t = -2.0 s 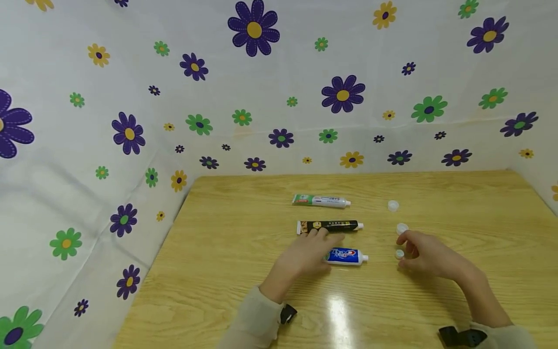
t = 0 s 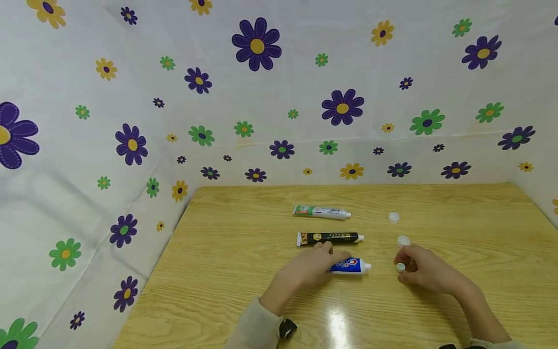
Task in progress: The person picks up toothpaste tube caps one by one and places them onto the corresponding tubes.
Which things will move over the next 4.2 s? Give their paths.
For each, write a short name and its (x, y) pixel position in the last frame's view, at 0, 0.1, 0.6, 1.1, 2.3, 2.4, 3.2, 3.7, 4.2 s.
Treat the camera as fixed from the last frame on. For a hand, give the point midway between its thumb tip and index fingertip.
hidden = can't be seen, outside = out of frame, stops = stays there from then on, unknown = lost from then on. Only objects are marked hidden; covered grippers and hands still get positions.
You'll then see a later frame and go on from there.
blue and green toothpaste tube: (333, 265) (333, 262) (332, 242) (328, 233) (323, 227) (323, 226) (322, 224) (325, 232) (328, 232)
small white cap: (400, 268) (400, 268) (401, 266) (402, 265) (385, 238) (383, 237) (379, 229) (379, 232) (374, 235)
left hand: (331, 259) (331, 255) (330, 240) (327, 233) (320, 224) (321, 223) (319, 223) (325, 230) (326, 231)
right hand: (379, 265) (379, 265) (380, 264) (381, 263) (366, 237) (366, 234) (363, 229) (362, 232) (359, 233)

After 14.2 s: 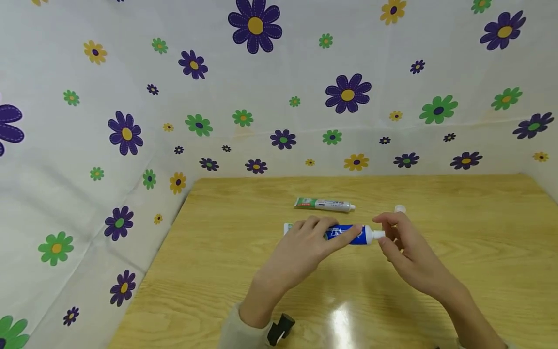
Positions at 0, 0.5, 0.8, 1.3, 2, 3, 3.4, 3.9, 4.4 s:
right hand: (363, 226) (365, 223) (365, 222) (365, 233) (365, 240) (365, 237) stops

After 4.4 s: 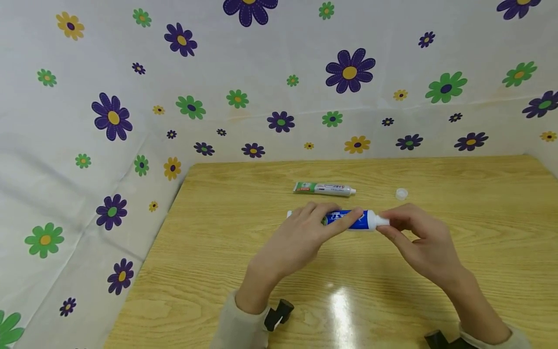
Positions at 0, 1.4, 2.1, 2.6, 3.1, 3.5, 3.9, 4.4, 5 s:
blue and green toothpaste tube: (330, 219) (328, 218) (342, 220) (348, 217) (355, 215) (345, 222) (346, 231) (343, 242) (335, 248)
small white cap: (383, 222) (379, 227) (395, 223) (398, 221) (410, 216) (398, 223) (394, 233) (387, 243) (375, 251)
left hand: (330, 220) (337, 221) (343, 218) (333, 211) (321, 215) (314, 221) (315, 226) (315, 239) (307, 246)
right hand: (365, 222) (364, 227) (373, 216) (373, 213) (383, 208) (381, 222) (380, 235) (374, 245) (361, 251)

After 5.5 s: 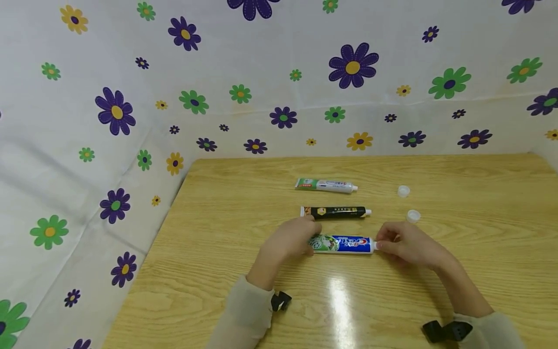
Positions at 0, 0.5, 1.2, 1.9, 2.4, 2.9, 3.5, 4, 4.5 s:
black toothpaste tube: (335, 212) (335, 212) (335, 212) (335, 212) (335, 212) (335, 212) (335, 211) (333, 200) (327, 201)
wide translucent white cap: (414, 215) (414, 215) (414, 215) (414, 215) (414, 215) (414, 215) (411, 214) (400, 205) (389, 203)
left hand: (305, 241) (305, 239) (303, 237) (313, 225) (324, 207) (330, 205) (327, 206) (322, 197) (317, 199)
right hand: (361, 240) (361, 243) (360, 245) (383, 220) (405, 212) (393, 213) (387, 210) (377, 204) (368, 203)

